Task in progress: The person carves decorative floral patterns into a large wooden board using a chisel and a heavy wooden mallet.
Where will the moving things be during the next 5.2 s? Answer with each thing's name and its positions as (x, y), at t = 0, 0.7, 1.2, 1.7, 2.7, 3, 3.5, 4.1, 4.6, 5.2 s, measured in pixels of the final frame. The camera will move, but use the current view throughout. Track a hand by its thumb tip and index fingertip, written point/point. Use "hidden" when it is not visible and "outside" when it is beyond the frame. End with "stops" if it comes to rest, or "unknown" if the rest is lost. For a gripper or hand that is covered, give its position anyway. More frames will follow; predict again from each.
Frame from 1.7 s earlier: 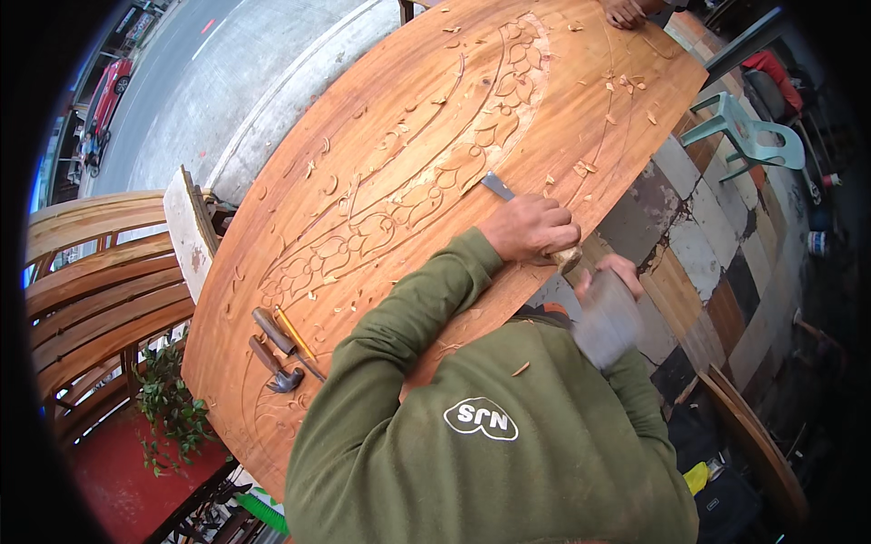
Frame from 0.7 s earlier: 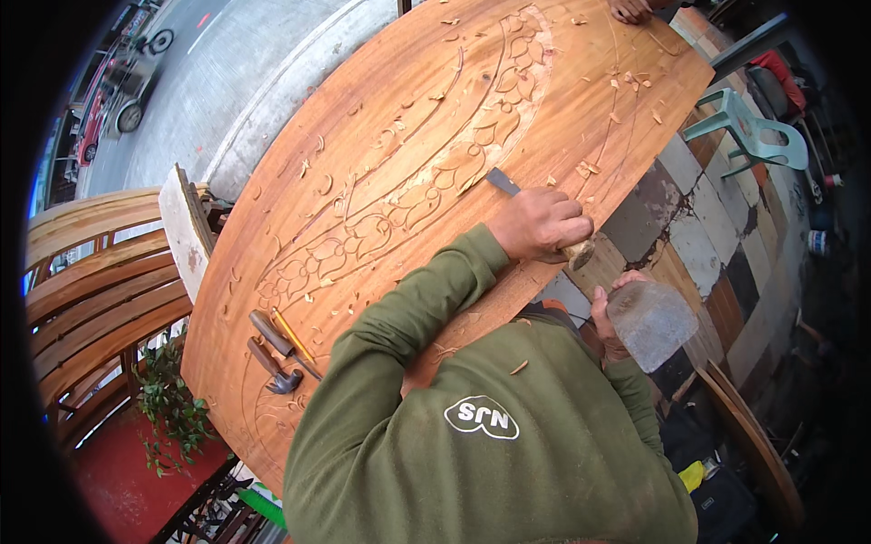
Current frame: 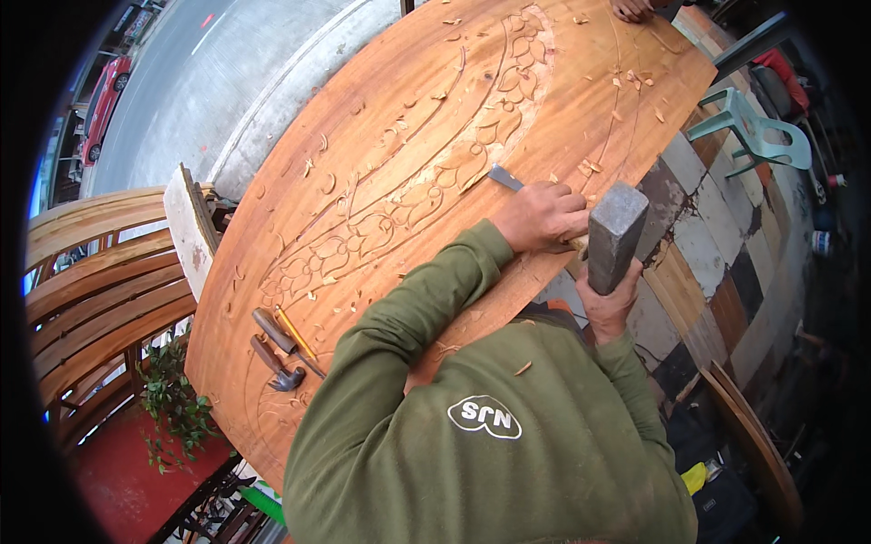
wooden-handled flat chisel: (542, 211) (548, 203) (548, 198) (546, 240) (457, 157) (434, 171) (407, 248) (322, 201) (405, 152) (409, 137)
heavy dark wooden mallet: (614, 239) (659, 249) (638, 217) (658, 246) (583, 263) (619, 267) (621, 254) (630, 178) (628, 146) outside
left hand: (581, 228)/(581, 221) (587, 219)/(586, 211) (586, 214)/(584, 204) (590, 252)/(586, 249) (494, 122)/(471, 121) (477, 159)/(466, 145) (437, 231)/(432, 223) (338, 171)/(316, 170) (358, 97)/(373, 105) (396, 91)/(388, 104)
right hand: (590, 270)/(616, 253) (598, 272)/(626, 259) (582, 264)/(608, 247) (599, 286)/(628, 270) (569, 289)/(620, 256) (592, 297)/(632, 274) (579, 291)/(613, 269) (600, 247)/(608, 216) (620, 215)/(620, 173) (528, 34)/(526, 1)

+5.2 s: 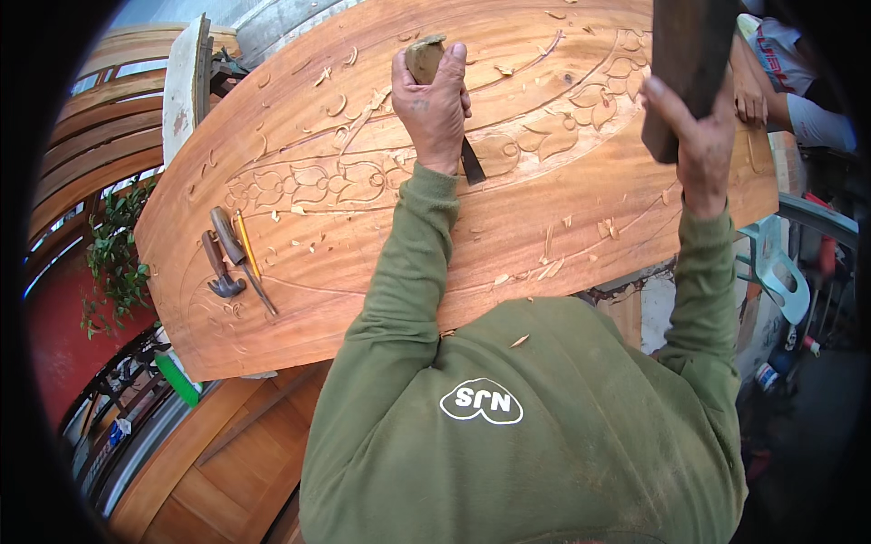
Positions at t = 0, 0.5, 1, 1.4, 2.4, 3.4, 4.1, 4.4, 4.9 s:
wooden-handled flat chisel: (446, 106) (454, 110) (456, 112) (422, 126) (447, 108) (442, 107) (466, 109) (470, 110) (472, 105)
heavy dark wooden mallet: (690, 61) (560, 6) (479, 13) (560, 17) (515, 17) (562, 22) (538, 8) (469, 26) (598, 13)
left hand: (461, 49)/(443, 56) (471, 51)/(456, 56) (469, 51)/(456, 57) (412, 72)/(405, 73) (464, 49)/(448, 55) (440, 42)/(433, 47) (484, 53)/(466, 58) (488, 55)/(469, 55) (480, 45)/(468, 50)
right hand: (648, 85)/(670, 49) (529, 20)/outside (540, 42)/outside (556, 39)/outside (524, 46)/outside (550, 49)/outside (550, 49)/outside (559, 67)/(514, 13) (572, 30)/outside

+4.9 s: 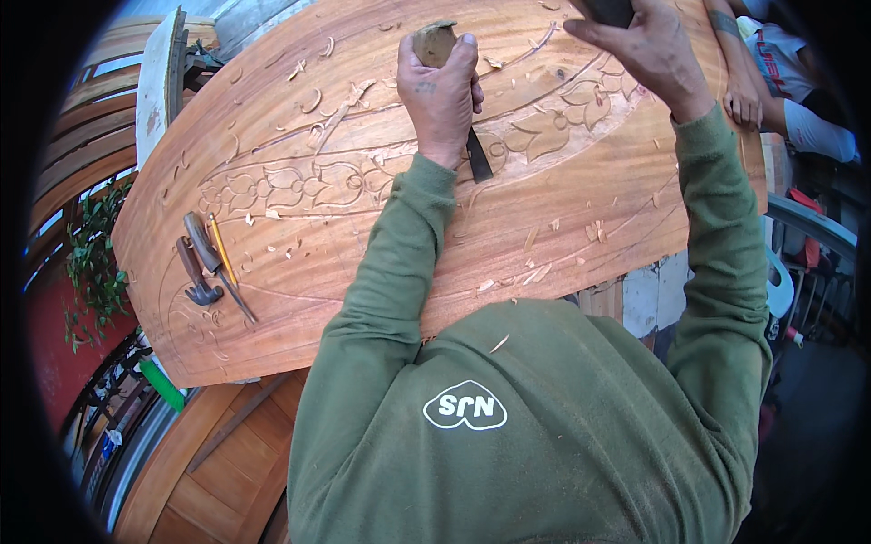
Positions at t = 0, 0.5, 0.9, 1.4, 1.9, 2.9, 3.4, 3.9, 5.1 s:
wooden-handled flat chisel: (459, 103) (464, 104) (457, 115) (488, 96) (480, 103) (498, 248) (476, 255) (476, 207) (475, 204)
heavy dark wooden mallet: (603, 11) (549, 1) (487, 17) (628, 44) (521, 5) (709, 179) (708, 178) (721, 196) (704, 204)
left hand: (470, 38)/(456, 43) (484, 42)/(466, 48) (469, 47)/(460, 53) (513, 34)/(493, 38) (500, 44)/(484, 47) (526, 251)/(521, 193) (504, 263)/(498, 207) (514, 196)/(508, 177) (494, 209)/(471, 146)
right hand: (573, 26)/outside (558, 30)/outside (577, 58)/outside (602, 24)/outside (578, 58)/outside (642, 190)/(669, 182) (643, 186)/(672, 183) (653, 188)/(678, 191) (643, 200)/(657, 197)

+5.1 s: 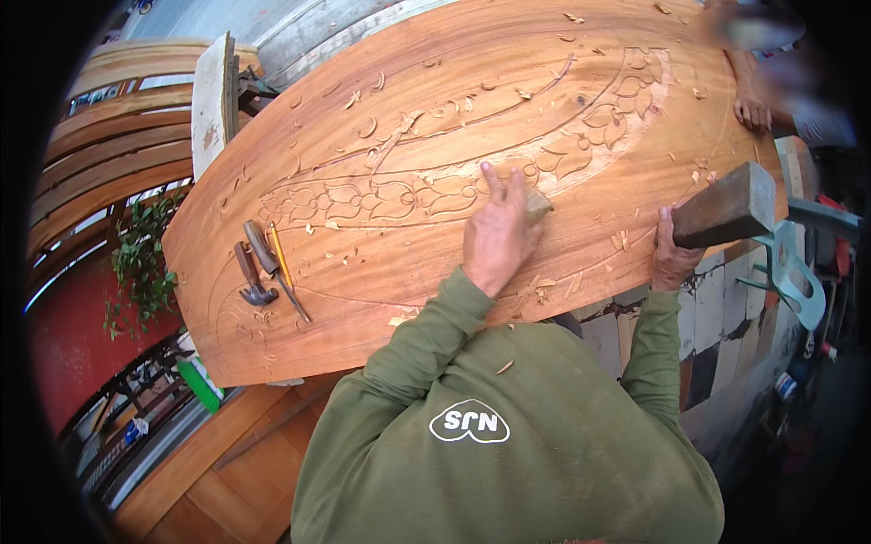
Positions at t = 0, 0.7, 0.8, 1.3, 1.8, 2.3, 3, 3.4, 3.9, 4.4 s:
wooden-handled flat chisel: (514, 220) (578, 172) (573, 161) (560, 160) (537, 139) (513, 250) (478, 213) (410, 130) (420, 127) (420, 132)
heavy dark wooden mallet: (721, 209) (740, 240) (743, 245) (754, 246) (625, 99) (688, 159) (657, 199) (651, 195) (624, 21) (368, 61)
left hand: (531, 225)/(509, 168) (644, 202)/(645, 152) (645, 187)/(638, 132) (629, 166)/(604, 125) (597, 129)/(555, 100) (565, 240)/(560, 217) (509, 203)/(476, 179) (335, 109)/(379, 92) (347, 100)/(397, 86) (396, 84)/(398, 95)
right hand: (665, 212)/(678, 208) (682, 235)/(703, 215) (689, 243)/(712, 220) (690, 242)/(722, 214) (662, 161)/(671, 109) (645, 217)/(674, 184) (622, 249)/(632, 233) (620, 251)/(630, 232) (595, 92)/(601, 68) (436, 31)/(368, 20)

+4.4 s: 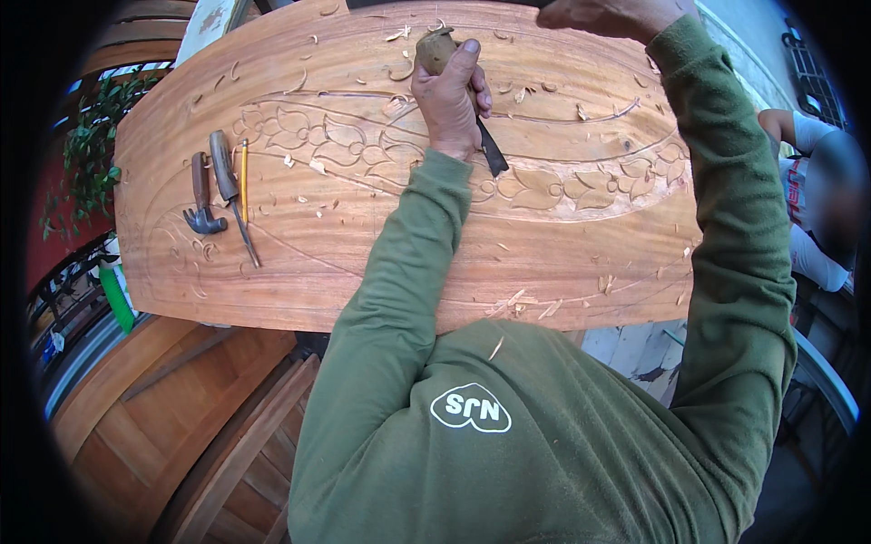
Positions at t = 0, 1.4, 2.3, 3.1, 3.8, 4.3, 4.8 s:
wooden-handled flat chisel: (467, 103) (534, 315) (522, 292) (520, 276) (527, 282) (520, 274) (531, 290)
heavy dark wooden mallet: (456, 3) (683, 294) (551, 410) (541, 385) (541, 438) (540, 340) (542, 375)
left hand: (470, 41)/(460, 53) (551, 335)/(588, 315) (519, 334)/(539, 329) (509, 317)/(532, 312) (521, 322)/(539, 315) (508, 321)/(532, 316) (527, 327)/(542, 324)
right hand: (552, 16)/outside (609, 292)/(636, 281) (489, 387)/(509, 383) (487, 337)/(520, 349) (501, 373)/(527, 384) (490, 328)/(522, 348) (492, 346)/(525, 365)

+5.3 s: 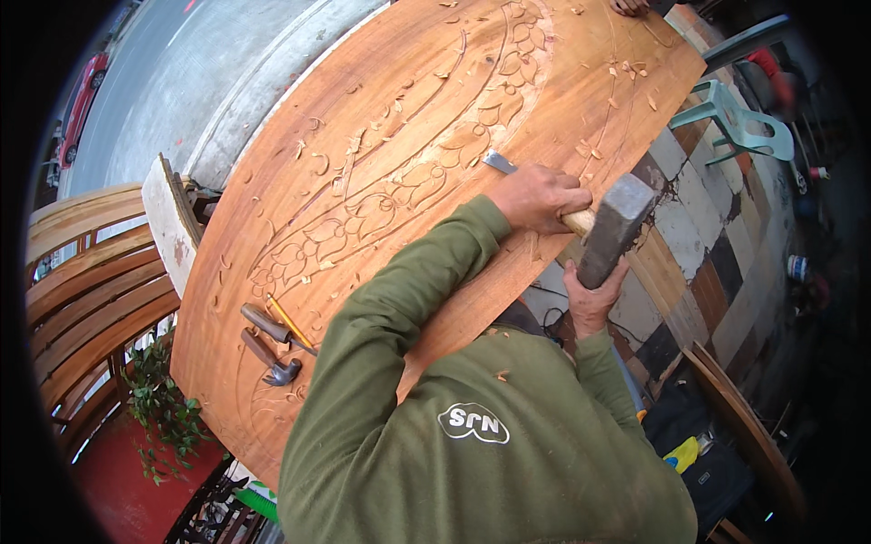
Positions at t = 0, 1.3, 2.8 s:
wooden-handled flat chisel: (539, 193) (528, 175) (525, 178)
heavy dark wooden mallet: (614, 231) (573, 235) (552, 258)
left hand: (569, 225)/(576, 204) (557, 212)/(565, 198) (548, 220)/(554, 202)
right hand: (576, 263)/(606, 252) (565, 256)/(606, 240) (564, 245)/(595, 228)

